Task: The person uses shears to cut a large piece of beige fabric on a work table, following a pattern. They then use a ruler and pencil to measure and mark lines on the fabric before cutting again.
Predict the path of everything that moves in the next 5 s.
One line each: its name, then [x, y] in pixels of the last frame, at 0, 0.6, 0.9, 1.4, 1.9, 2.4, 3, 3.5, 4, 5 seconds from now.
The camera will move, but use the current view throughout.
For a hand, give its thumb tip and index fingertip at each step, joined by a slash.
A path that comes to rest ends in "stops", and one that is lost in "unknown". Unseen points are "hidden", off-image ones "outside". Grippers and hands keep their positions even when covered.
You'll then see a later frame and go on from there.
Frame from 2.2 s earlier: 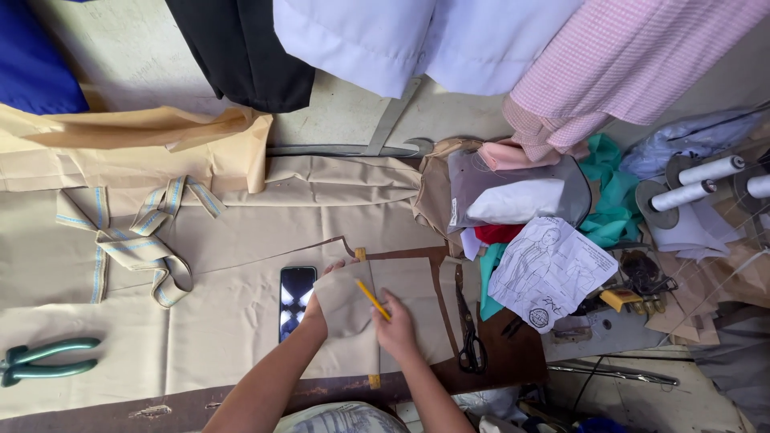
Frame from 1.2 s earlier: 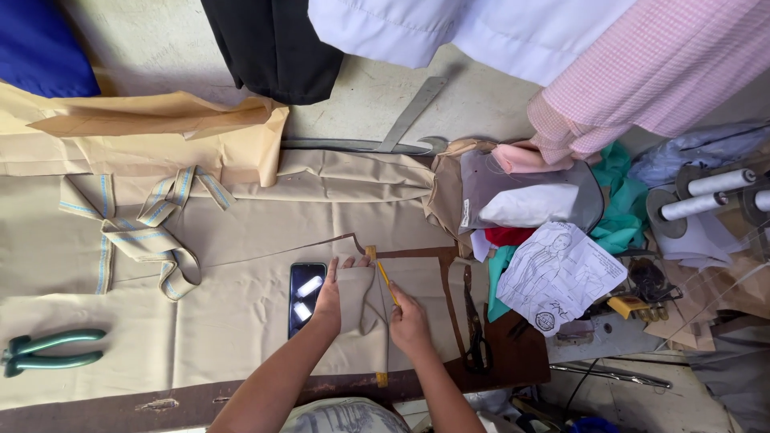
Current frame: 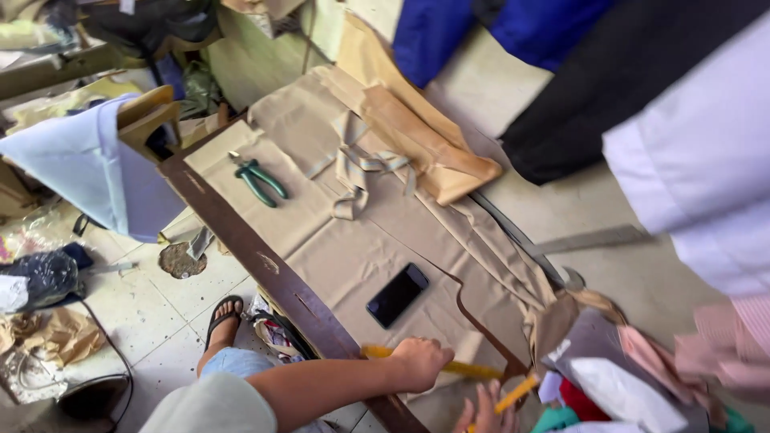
yellow pencil: [511, 397] [272, 131] [244, 118] [257, 118] [237, 124] [243, 104] [249, 122] [258, 113] [255, 111] [222, 125]
yellow wooden ruler: [448, 366] [243, 179] [222, 163] [230, 167] [204, 120] [206, 138] [231, 176] [231, 172] [230, 171] [238, 167]
left hand: [429, 366]/[441, 359] [201, 192]/[203, 188] [182, 177]/[180, 173] [190, 183]/[187, 179] [218, 172]/[208, 172] [204, 174]/[194, 159] [240, 193]/[215, 175] [238, 190]/[210, 170] [235, 189]/[208, 168] [228, 185]/[236, 155]
right hand: [457, 385]/[471, 369] [275, 167]/[265, 156] [250, 149]/[240, 140] [259, 150]/[249, 140] [209, 140]/[222, 138] [242, 135]/[232, 123] [258, 152]/[251, 143] [264, 143]/[258, 136] [263, 142]/[257, 136] [237, 145]/[230, 144]

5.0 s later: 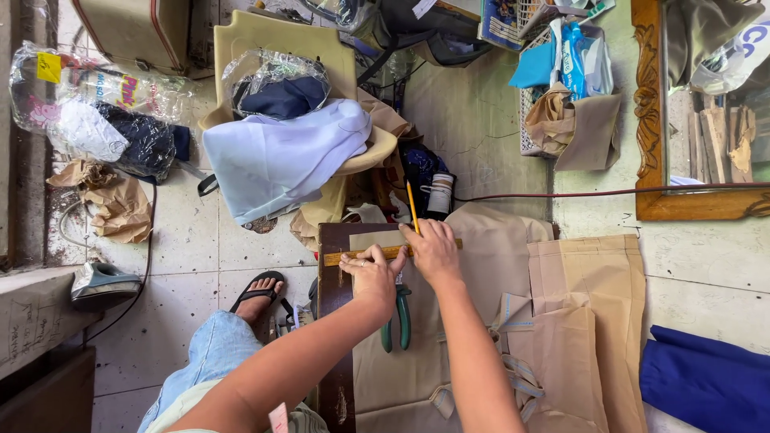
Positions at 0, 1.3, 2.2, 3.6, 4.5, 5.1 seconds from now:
yellow pencil: [413, 207] [418, 207] [425, 211] [427, 224] [473, 311] outside
yellow wooden ruler: [391, 251] [373, 255] [376, 253] [375, 256] [393, 253] [435, 302]
cut beige fabric panel: [397, 379] [397, 377] [403, 376] [403, 378] [384, 396] [384, 396]
left hand: [372, 277]/[401, 250] [374, 281]/[401, 254] [375, 282]/[392, 263] [373, 282]/[388, 266] [355, 275]/[388, 255] [361, 319]/[368, 306]
right hand: [410, 239]/[404, 230] [412, 237]/[418, 247] [428, 228]/[429, 215] [428, 221]/[433, 219] [472, 313]/[475, 321] outside

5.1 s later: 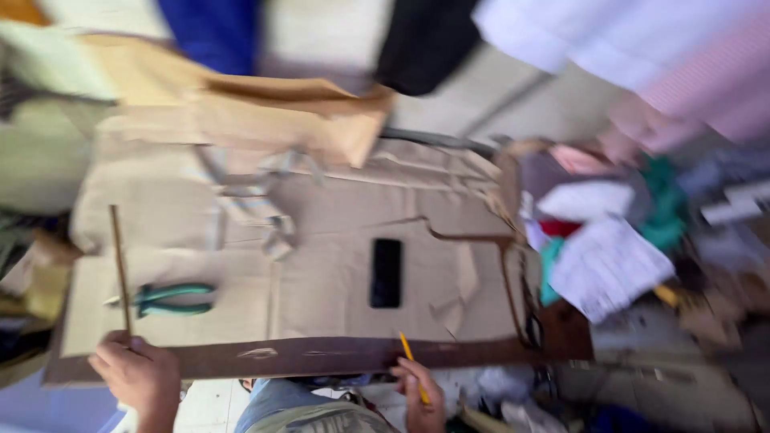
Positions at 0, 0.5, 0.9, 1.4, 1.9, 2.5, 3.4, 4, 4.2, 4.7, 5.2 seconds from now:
yellow pencil: [413, 364] [482, 347] [528, 289] [501, 297] [490, 301] [496, 301] [521, 316] [495, 319] [442, 329] [441, 301] [429, 300]
yellow wooden ruler: [120, 271] [441, 320] [323, 211] stops
cut beige fabric panel: [283, 298] [283, 298] [321, 288] [313, 303] [313, 303] [313, 303] [313, 303] [370, 299] [320, 299] [299, 302] [299, 302]
black smartphone: [386, 273] [386, 273] [386, 273] [386, 273] [386, 273] [386, 273] [386, 273] [370, 203] [354, 210] stops
left hand: [143, 343]/[130, 335] [415, 371]/[416, 361] [323, 255]/[314, 242] [457, 311]/[446, 275] [476, 308]/[464, 258] [482, 308]/[466, 258] [453, 287]/[439, 257] [383, 230]/[367, 189] [438, 259]/[402, 229] [407, 298]/[397, 261] [415, 314]/[401, 261]
right hand: [410, 378]/[400, 361] [464, 341]/[461, 338] [505, 295]/[511, 292] [501, 289]/[488, 286] [470, 296]/[469, 294] [479, 293]/[478, 293] [512, 298]/[505, 295] [492, 306]/[491, 297] [433, 321]/[427, 307] [415, 298]/[413, 293] [409, 296]/[406, 294]

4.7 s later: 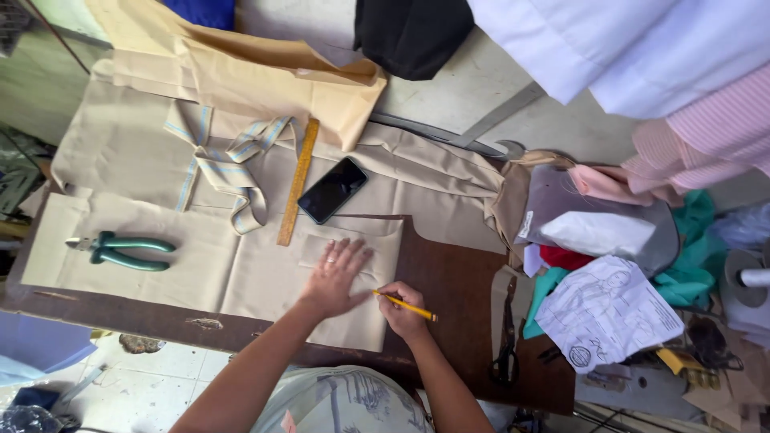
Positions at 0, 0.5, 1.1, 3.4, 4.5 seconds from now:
yellow pencil: [405, 306] [394, 302] [400, 304] [492, 318] [462, 347]
cut beige fabric panel: [235, 274] [235, 274] [235, 274] [235, 274] [350, 312]
green-handled pliers: [123, 250] [123, 250] [123, 250] [162, 195] [171, 152]
left hand: [369, 294]/[367, 253] [372, 313]/[372, 254] [371, 313]/[372, 251] [157, 182]/[124, 172] [339, 290]/[329, 289]
right hand: [379, 296]/[378, 291] [373, 293]/[371, 290] [381, 290]/[378, 288] [488, 321]/[502, 310] [454, 332]/[468, 324]

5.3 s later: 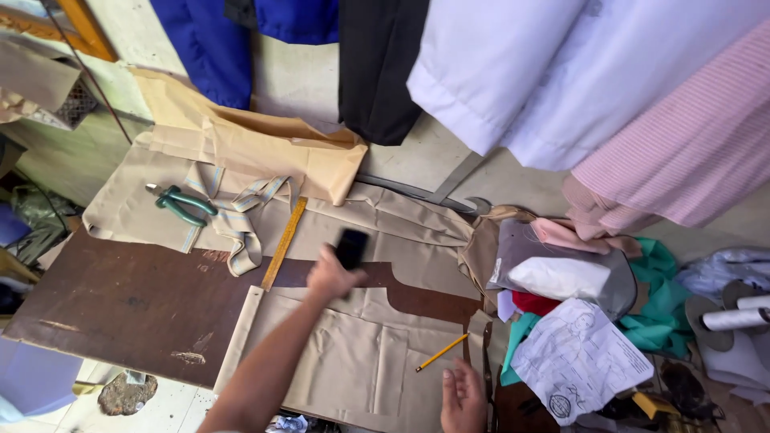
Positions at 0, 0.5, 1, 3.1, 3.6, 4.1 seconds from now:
cut beige fabric panel: [349, 355] [349, 355] [348, 364] hidden outside outside
black smartphone: [349, 251] [404, 354] [463, 380] hidden hidden hidden
left hand: [365, 279]/[334, 258] [419, 365]/[391, 350] [252, 353]/[228, 341] outside outside outside
right hand: [448, 373]/[453, 359] [436, 371]/[421, 354] [485, 363]/[475, 370] unknown

